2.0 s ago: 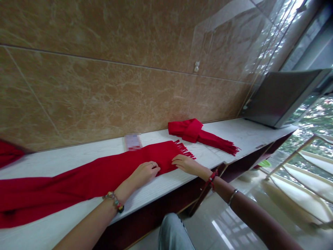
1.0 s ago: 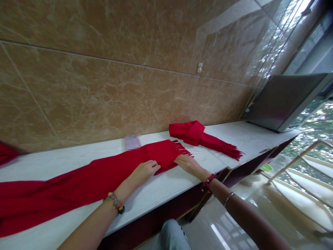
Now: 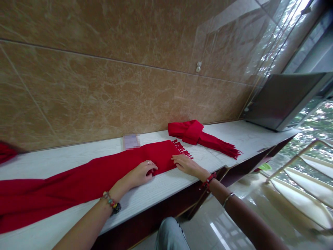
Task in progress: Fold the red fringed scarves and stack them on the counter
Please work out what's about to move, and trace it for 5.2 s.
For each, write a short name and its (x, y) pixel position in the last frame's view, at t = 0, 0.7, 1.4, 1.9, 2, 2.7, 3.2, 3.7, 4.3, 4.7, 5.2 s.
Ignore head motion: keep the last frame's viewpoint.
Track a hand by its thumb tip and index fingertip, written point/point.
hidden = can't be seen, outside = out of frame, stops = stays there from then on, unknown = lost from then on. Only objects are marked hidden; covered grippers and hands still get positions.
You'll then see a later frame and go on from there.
red fringed scarf: (86, 182) (89, 181) (85, 184) (86, 184) (85, 183) (86, 183) (90, 182) (71, 191) (60, 193) (66, 192) (63, 193)
left hand: (151, 173)/(159, 170) (161, 167)/(156, 155) (153, 164)/(148, 155) (155, 166)/(144, 156) (155, 167)/(143, 156) (151, 169)/(141, 157) (85, 193)/(85, 179) (29, 185)/(42, 179) (8, 185)/(12, 181) outside outside
right hand: (176, 165)/(173, 165) (163, 164)/(162, 153) (157, 154)/(156, 147) (151, 153)/(148, 146) (151, 153)/(149, 147) (158, 156)/(157, 149) (160, 157)/(158, 150) (101, 184)/(98, 170) (92, 192)/(88, 182) unknown

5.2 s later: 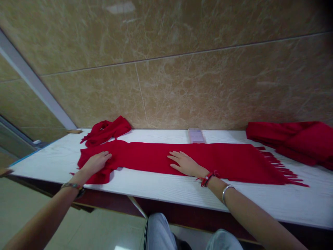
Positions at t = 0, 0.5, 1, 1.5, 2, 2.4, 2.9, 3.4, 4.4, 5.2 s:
red fringed scarf: (152, 158) (152, 158) (152, 154) (154, 154) (155, 155) (155, 157) (156, 157) (156, 157) (159, 157) (160, 156)
left hand: (101, 159)/(110, 156) (136, 168)/(145, 164) (134, 160)/(144, 155) (149, 162)/(151, 160) (148, 167)/(152, 166) (152, 172)/(160, 169) (159, 161)/(158, 154) (158, 154)/(157, 147) (158, 153)/(154, 146) (157, 152)/(153, 145)
right hand: (170, 166)/(167, 157) (171, 176)/(164, 166) (175, 169)/(166, 162) (174, 165)/(171, 160) (177, 169)/(175, 169) (180, 174)/(175, 175) (180, 177)/(172, 173) (179, 178)/(172, 169) (177, 158)/(178, 150) (200, 157)/(200, 147)

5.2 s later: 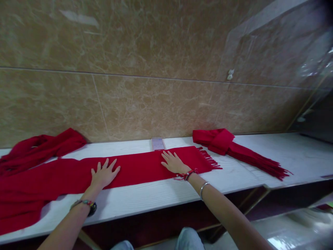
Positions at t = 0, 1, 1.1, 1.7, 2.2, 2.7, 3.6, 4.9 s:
red fringed scarf: (122, 170) (125, 170) (125, 171) (118, 173) (119, 171) (119, 172) (150, 149) (173, 160)
left hand: (119, 167)/(115, 159) (119, 167)/(116, 160) (119, 167)/(116, 160) (128, 159)/(131, 154) (129, 156)/(132, 156) (129, 156)/(131, 155) (160, 127)/(160, 125) (194, 143)/(196, 140)

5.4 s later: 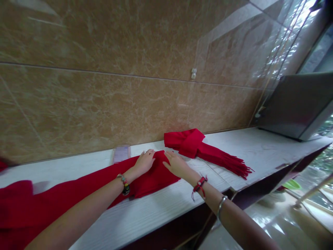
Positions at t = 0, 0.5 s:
red fringed scarf: (125, 179) (98, 191)
left hand: (154, 158)/(157, 152) (147, 173)/(145, 163)

